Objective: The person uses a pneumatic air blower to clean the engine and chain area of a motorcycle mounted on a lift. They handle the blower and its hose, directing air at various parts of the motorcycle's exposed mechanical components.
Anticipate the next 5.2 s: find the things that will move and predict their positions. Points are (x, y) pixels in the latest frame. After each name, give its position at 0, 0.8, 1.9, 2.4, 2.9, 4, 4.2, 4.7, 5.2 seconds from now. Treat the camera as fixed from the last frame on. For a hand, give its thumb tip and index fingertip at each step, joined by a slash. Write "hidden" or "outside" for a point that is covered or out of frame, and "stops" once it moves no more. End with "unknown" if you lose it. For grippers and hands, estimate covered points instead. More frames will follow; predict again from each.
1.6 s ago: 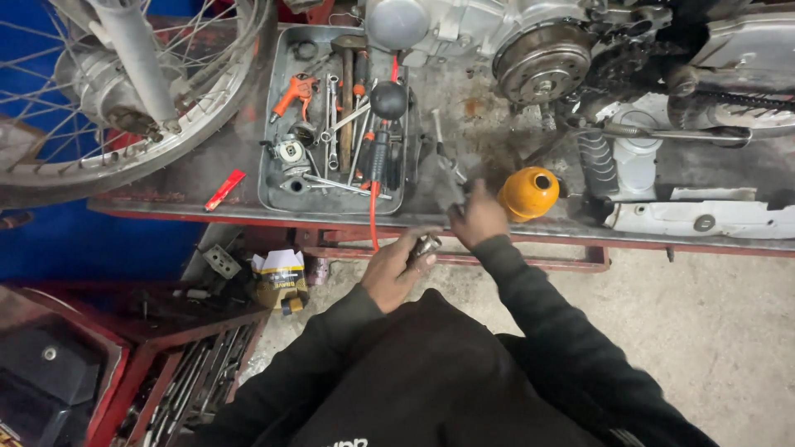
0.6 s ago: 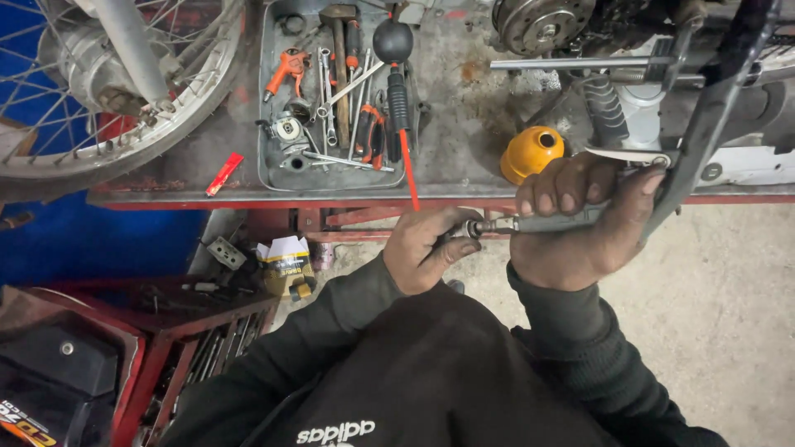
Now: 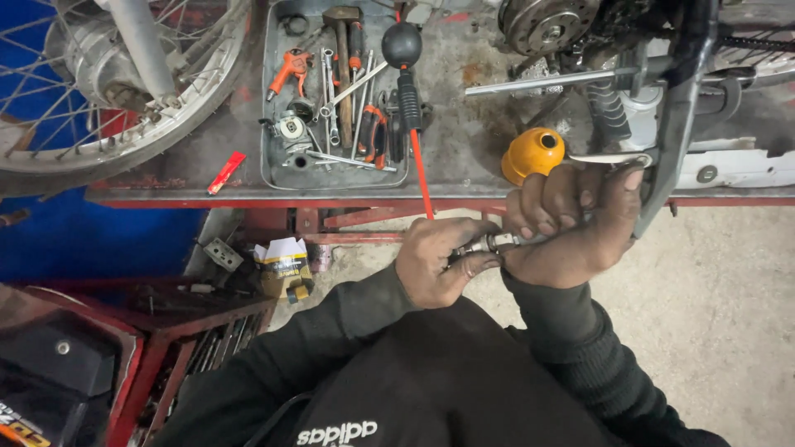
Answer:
metal air spray gun with long nozzle: (677, 118) (636, 171) (605, 239) (734, 282) (711, 318) (738, 395) (763, 397) (688, 354) (614, 324)
red air hose with black ball stopper: (409, 106) (387, 91) (388, 165) (362, 243) (369, 296) (475, 222) (458, 241) (359, 310) (409, 297)
left hand: (496, 261)/(497, 232) (454, 248)/(458, 221) (376, 141)/(391, 136) (414, 299)/(393, 283) (429, 354)/(412, 340) (408, 147)/(403, 152) (420, 227)/(414, 242) (341, 388)/(341, 397) (397, 324)/(402, 330)
right hand: (636, 174)/(583, 213) (571, 221)/(533, 231) (543, 267)/(524, 286) (645, 296)/(624, 321) (642, 366)/(616, 372) (692, 437)/(662, 430) (709, 432)/(687, 427) (659, 398)/(644, 391) (597, 385)/(594, 382)

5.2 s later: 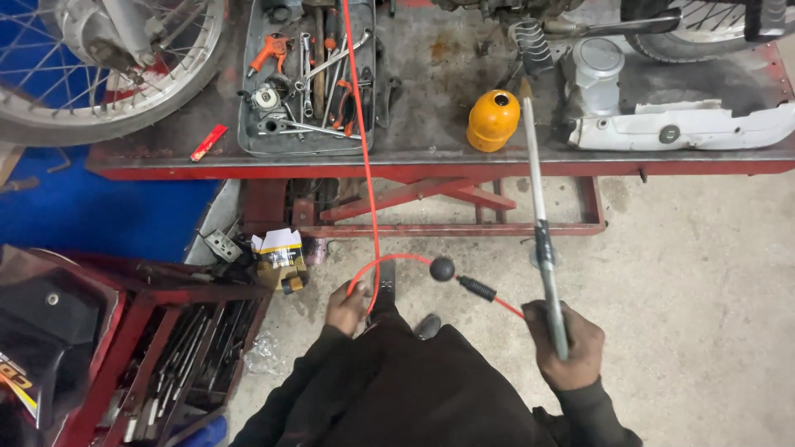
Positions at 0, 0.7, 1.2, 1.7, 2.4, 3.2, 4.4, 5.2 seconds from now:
metal air spray gun with long nozzle: (545, 255) (442, 286) (579, 372) (661, 356) (541, 294) (581, 256) (641, 171) (611, 170)
red air hose with black ball stopper: (374, 261) (398, 246) (435, 201) (458, 141) (324, 313) (355, 216) (416, 143) (413, 138)
left hand: (361, 286)/(366, 293) (435, 309)/(425, 306) (360, 91)/(356, 73) (373, 186)/(366, 205) (335, 384)/(329, 382) (362, 273)/(362, 299) (487, 135)/(473, 102) (489, 157)/(479, 111)
right hand: (528, 314)/(528, 313) (485, 349)/(477, 332) (562, 420)/(560, 420) (613, 386)/(603, 404) (534, 349)/(535, 348) (544, 314)/(531, 312) (583, 212)/(569, 215) (568, 223)/(583, 213)

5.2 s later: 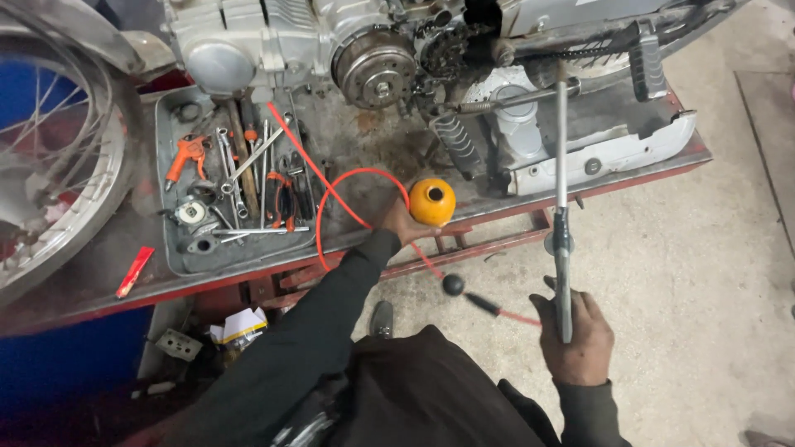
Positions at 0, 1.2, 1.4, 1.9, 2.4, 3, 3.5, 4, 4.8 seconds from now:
metal air spray gun with long nozzle: (562, 242) (435, 321) (408, 307) (363, 267) (347, 251) (325, 218) (305, 200) (316, 213) (301, 222)
red air hose with black ball stopper: (363, 221) (316, 320) (292, 321) (240, 279) (216, 261) (220, 222) (221, 220) (237, 225) (240, 224)
orange canister: (431, 202) (397, 364) (364, 373) (290, 311) (258, 292) (238, 249) (224, 240) (236, 248) (241, 255)
left hand: (441, 227)/(421, 180) (427, 366)/(388, 280) (402, 379)/(374, 286) (337, 332)/(313, 246) (296, 329)/(294, 246) (283, 261)/(292, 218) (265, 251)/(282, 214) (244, 223)/(296, 224) (250, 225)/(273, 206)
right hand: (535, 301)/(547, 288) (459, 387)/(470, 338) (429, 362)/(440, 323) (366, 341)/(378, 285) (344, 336)/(354, 279) (300, 313)/(321, 226) (295, 300)/(317, 208) (307, 313)/(329, 216) (295, 318)/(314, 228)

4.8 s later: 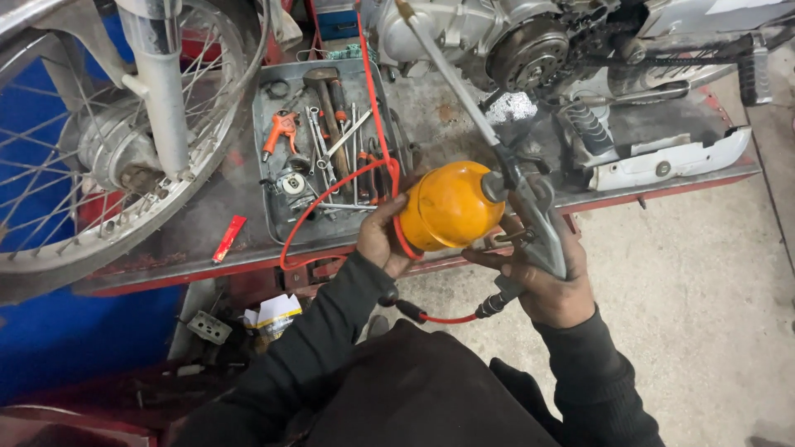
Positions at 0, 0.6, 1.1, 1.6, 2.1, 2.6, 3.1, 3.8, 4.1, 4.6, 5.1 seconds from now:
metal air spray gun with long nozzle: (515, 178) (530, 184) (532, 184) (522, 195) (527, 195) (532, 182) (529, 197) (511, 190) (519, 207) (597, 227) (652, 207)
red air hose with black ball stopper: (394, 189) (381, 191) (385, 204) (383, 197) (386, 198) (388, 201) (390, 198) (392, 194) (370, 201) (429, 238) (420, 250)
orange canister: (450, 206) (460, 208) (465, 211) (462, 220) (467, 216) (468, 202) (467, 212) (458, 206) (474, 221) (557, 251) (603, 238)
left hand: (409, 189)/(422, 174) (419, 213)/(421, 183) (433, 227)/(437, 191) (427, 190)/(447, 192) (425, 201)/(431, 185) (443, 221)/(431, 179) (434, 188)/(448, 182) (420, 183)/(443, 182) (437, 196)/(441, 193) (440, 256)/(428, 243) (421, 275)/(412, 261)
right hand: (496, 267)/(528, 184) (502, 275)/(544, 193) (508, 274)/(549, 193) (500, 277)/(538, 203) (504, 272)/(546, 198) (504, 265)/(545, 196) (505, 257)/(538, 208) (505, 248)/(507, 229) (531, 272)/(516, 255) (596, 290)/(609, 262) (664, 266)/(668, 234)

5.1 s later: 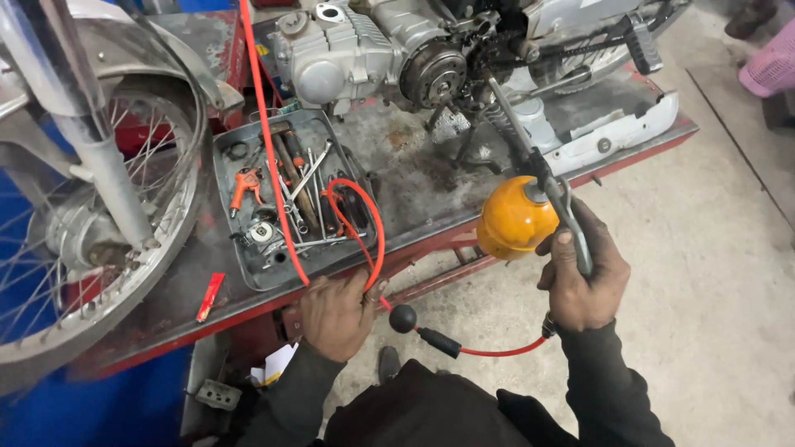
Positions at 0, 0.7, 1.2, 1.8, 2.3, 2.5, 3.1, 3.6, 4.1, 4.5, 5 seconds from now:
metal air spray gun with long nozzle: (547, 180) (594, 147) (570, 154) (519, 159) (520, 161) (497, 175) (460, 203) (452, 192) (488, 134) (478, 107) (437, 70)
red air hose with black ball stopper: (374, 267) (399, 259) (396, 257) (357, 258) (340, 257) (336, 258) (326, 265) (318, 267) (304, 272) (299, 272) (296, 273)
orange canister: (515, 217) (563, 199) (548, 204) (500, 212) (500, 214) (479, 232) (444, 249) (431, 242) (460, 198) (455, 178) (416, 150)
left hand: (378, 290)/(369, 278) (399, 282)/(389, 274) (396, 279)/(388, 273) (354, 278)/(346, 274) (338, 278)/(329, 276) (332, 278)/(323, 276) (321, 284)/(314, 278) (311, 287)/(303, 283) (307, 288)/(294, 288) (301, 291)/(299, 281) (301, 289)/(300, 279)
right hand: (568, 229)/(569, 201) (616, 196)/(619, 167) (594, 185)/(597, 162) (533, 189)/(542, 171) (526, 193)/(537, 177) (511, 211)/(523, 193) (478, 242)/(487, 217) (466, 239)/(478, 213) (502, 176)/(517, 148) (491, 145)/(503, 117) (455, 95)/(469, 71)

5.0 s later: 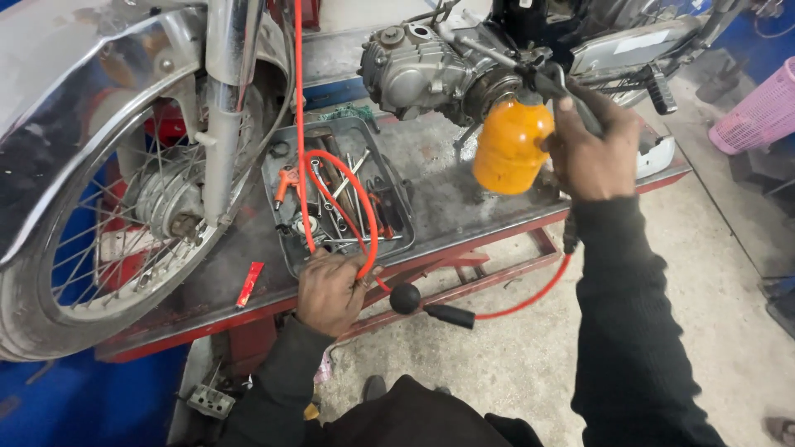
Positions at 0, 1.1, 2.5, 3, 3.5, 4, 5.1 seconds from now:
metal air spray gun with long nozzle: (544, 81) (497, 197) (408, 194) (392, 195) (412, 158) (449, 104) (530, 65)
red air hose with black ball stopper: (371, 255) (376, 255) (362, 258) (358, 260) (354, 263) (353, 264) (362, 266)
orange canister: (512, 147) (484, 246) (413, 228) (407, 225) (413, 208) (436, 175) (506, 130)
left hand: (378, 269)/(371, 262) (372, 275)/(364, 269) (350, 280)/(352, 267) (350, 279)/(350, 268) (349, 280)/(350, 271) (351, 279)/(348, 274) (363, 280)/(371, 269)
right hand: (564, 100)/(566, 85) (528, 242)/(528, 217) (412, 239)/(424, 207) (390, 239)/(406, 209) (413, 214)/(433, 178) (454, 145)/(466, 115) (536, 85)/(541, 70)

